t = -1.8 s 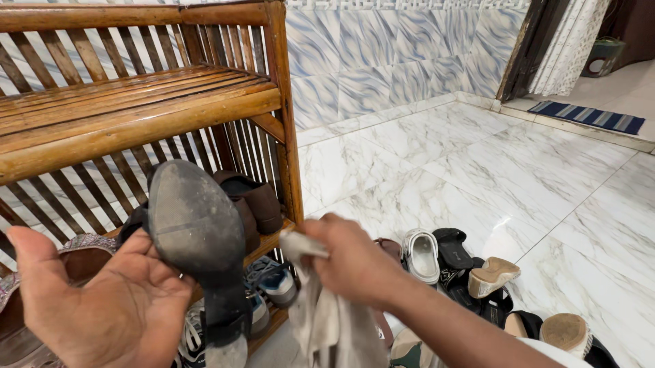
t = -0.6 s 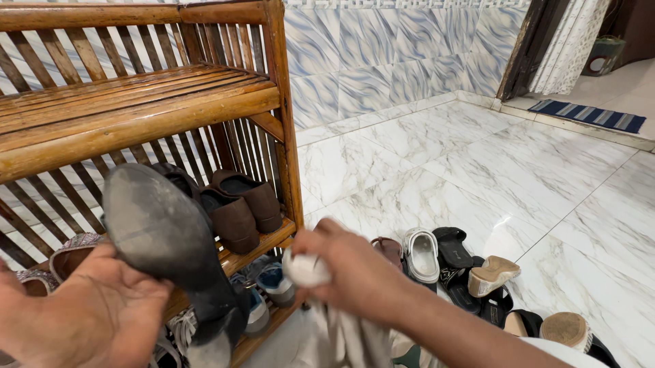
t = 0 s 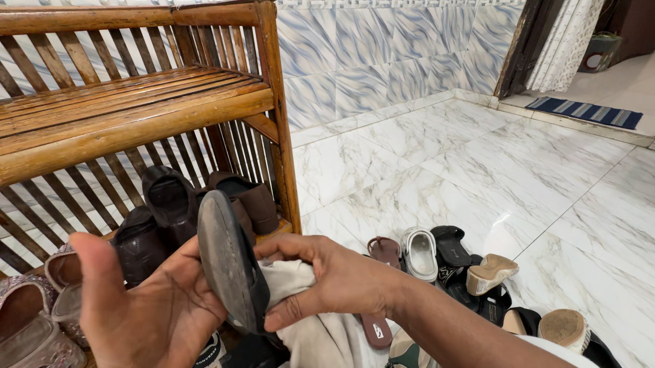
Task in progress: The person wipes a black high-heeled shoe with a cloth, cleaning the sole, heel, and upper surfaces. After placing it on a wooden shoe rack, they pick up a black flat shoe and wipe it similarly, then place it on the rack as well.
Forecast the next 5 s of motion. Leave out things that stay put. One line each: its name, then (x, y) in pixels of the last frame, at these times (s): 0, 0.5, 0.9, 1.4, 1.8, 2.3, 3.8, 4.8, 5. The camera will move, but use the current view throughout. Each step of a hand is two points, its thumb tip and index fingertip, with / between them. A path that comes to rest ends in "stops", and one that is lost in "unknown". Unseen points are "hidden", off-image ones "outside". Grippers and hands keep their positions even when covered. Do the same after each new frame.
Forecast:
black high-heeled sandal: (237, 286) (227, 283) (225, 262) (235, 244) (231, 243) (275, 273) (216, 273) (240, 295) (250, 298)
off-white cloth: (312, 322) (297, 319) (288, 309) (284, 295) (306, 268) (306, 232) (347, 298) (269, 233) (272, 232)
left hand: (79, 245)/(232, 234) (205, 269)/(224, 231) (200, 243)/(235, 226) (240, 274)/(252, 245) (221, 249)/(241, 221) (264, 277)/(264, 231) (160, 247)/(211, 243) (204, 274)/(247, 276) (229, 284)/(262, 283)
right hand: (274, 326)/(250, 266) (252, 316)/(238, 254) (252, 282)/(250, 212) (257, 259)/(266, 218) (297, 202)/(303, 167) (286, 210)/(287, 175) (314, 247)/(296, 223) (299, 254)/(266, 209) (286, 233)/(248, 199)

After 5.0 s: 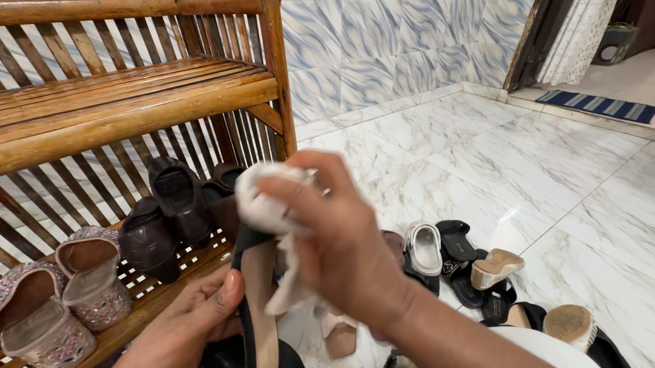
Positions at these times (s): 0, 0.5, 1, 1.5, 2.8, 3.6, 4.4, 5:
black high-heeled sandal: (256, 286) (226, 287) outside outside outside outside hidden hidden
black high-heeled sandal: (524, 317) (524, 317) (524, 317) (524, 317) (524, 317) (524, 317) (524, 317) (366, 231)
off-white cloth: (278, 220) (330, 269) outside outside outside outside (71, 344) (296, 281)
left hand: (236, 272)/(268, 271) (183, 260)/(234, 272) (17, 341)/(101, 340) outside outside outside outside (173, 219)/(215, 269)
right hand: (293, 221)/(255, 186) (327, 199)/(322, 173) outside outside outside outside (43, 306)/outside (265, 270)/(243, 246)

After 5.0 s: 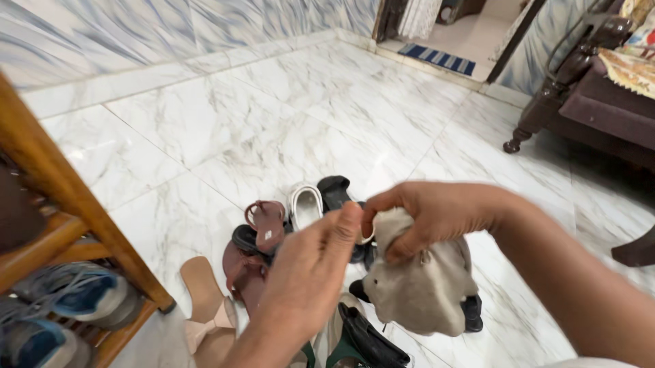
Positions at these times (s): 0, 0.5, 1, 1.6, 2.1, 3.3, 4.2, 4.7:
black high-heeled sandal: (421, 245) (408, 220) (409, 235) (384, 234) (351, 230) (420, 197) (385, 208) (411, 237)
off-white cloth: (420, 281) (430, 311) (467, 273) (454, 252) (436, 256) (420, 240) (478, 248) (457, 298)
left hand: (349, 207)/(351, 257) (415, 219)/(404, 257) (411, 215)/(396, 228) (400, 273)/(376, 234) (370, 241)/(344, 227) (430, 263)/(394, 223) (347, 293)/(344, 213) (383, 320)/(388, 241)
right hand: (396, 265)/(368, 243) (395, 284)/(395, 270) (435, 239)/(426, 225) (414, 219)/(403, 206) (440, 194)/(441, 152) (418, 259)/(407, 234) (480, 191)/(482, 163) (443, 255)/(426, 219)

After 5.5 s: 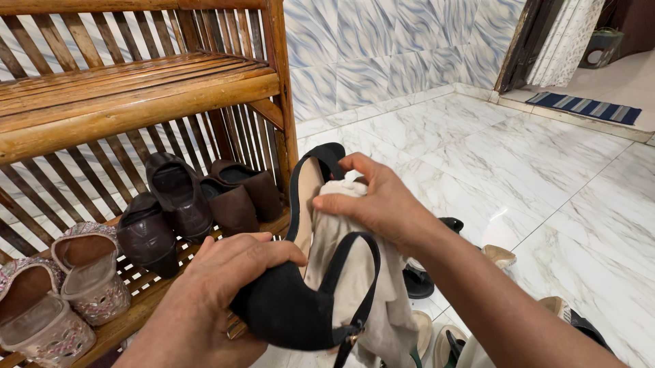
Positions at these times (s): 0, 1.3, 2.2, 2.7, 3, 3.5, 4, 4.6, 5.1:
black high-heeled sandal: (302, 250) (275, 274) (268, 235) (261, 239) (253, 235) (259, 273) (251, 243) (266, 217) (273, 227)
off-white cloth: (358, 271) (334, 249) (280, 196) (263, 174) (310, 223) (275, 183) (282, 196) (328, 229) (323, 263)
left hand: (267, 339)/(296, 263) (250, 231)/(274, 204) (250, 191)/(283, 181) (227, 191)/(273, 179) (214, 188)/(274, 176) (251, 210)/(275, 198) (283, 225)/(259, 201) (291, 224)/(259, 177) (290, 237)/(243, 184)
right hand: (318, 204)/(331, 176) (307, 210)/(306, 183) (283, 189)/(280, 157) (278, 196)/(258, 170) (328, 184)/(305, 152) (300, 201)/(257, 171) (289, 203)/(261, 183) (335, 165)/(313, 141) (319, 196)/(286, 168)

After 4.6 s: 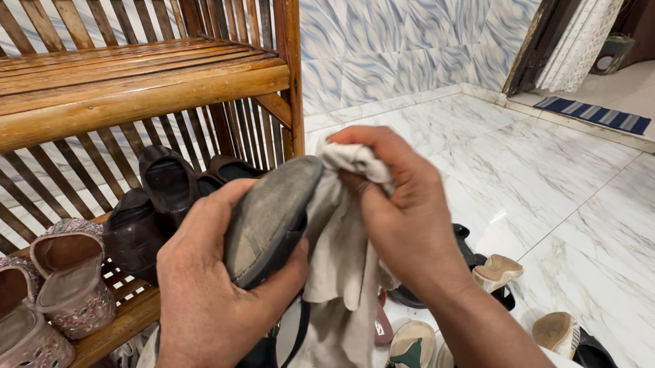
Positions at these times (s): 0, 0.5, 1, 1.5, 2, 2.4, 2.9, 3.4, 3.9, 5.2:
black high-heeled sandal: (268, 235) (275, 243) (271, 235) (285, 238) (282, 262) (237, 236) (200, 252) (236, 284) (252, 289) (274, 294)
off-white cloth: (340, 250) (335, 295) (335, 284) (339, 291) (351, 261) (277, 220) (383, 336) (302, 295) (303, 312) (305, 260)
left hand: (298, 243)/(262, 186) (293, 254)/(242, 192) (287, 262)/(233, 189) (314, 274)/(246, 184) (235, 211)/(233, 184) (200, 205)/(186, 178) (106, 196)/(111, 169) (180, 210)/(210, 176) (222, 212)/(249, 199) (248, 229)/(297, 218)
right hand: (351, 176)/(328, 146) (332, 211)/(295, 178) (367, 194)/(345, 168) (301, 229)/(303, 198) (332, 175)/(337, 156) (277, 310)/(224, 277) (358, 283)/(333, 268) (275, 302)/(254, 236) (251, 302)/(252, 218) (298, 254)/(291, 218)

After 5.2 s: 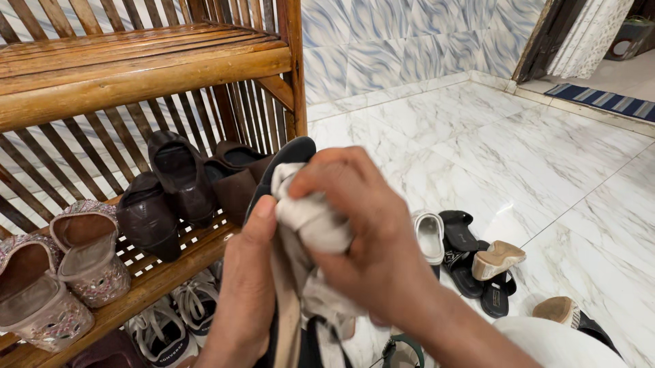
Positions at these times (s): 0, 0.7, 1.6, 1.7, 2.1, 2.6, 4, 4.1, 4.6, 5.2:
black high-heeled sandal: (283, 271) (265, 270) outside outside outside outside (123, 329) (139, 330) (191, 346) (163, 336)
off-white cloth: (312, 235) (323, 260) (231, 280) (236, 305) (257, 304) (329, 313) outside (296, 353) (246, 304) (249, 319)
left hand: (259, 208)/(305, 201) (221, 212)/(282, 225) (106, 279)/(220, 269) (89, 309)/(211, 290) (177, 240)/(245, 226) (111, 296)/(228, 291) outside/(143, 249) outside/(152, 247) (95, 268)/(232, 269) (43, 274)/(160, 229)
right hand: (306, 231)/(299, 195) (321, 227)/(308, 196) (235, 281)/(198, 249) (244, 286)/(198, 272) (252, 298)/(248, 287) (312, 239)/(295, 217) (285, 334)/(260, 295) (290, 298)/(265, 265) (248, 305)/(225, 259) (235, 320)/(234, 261)

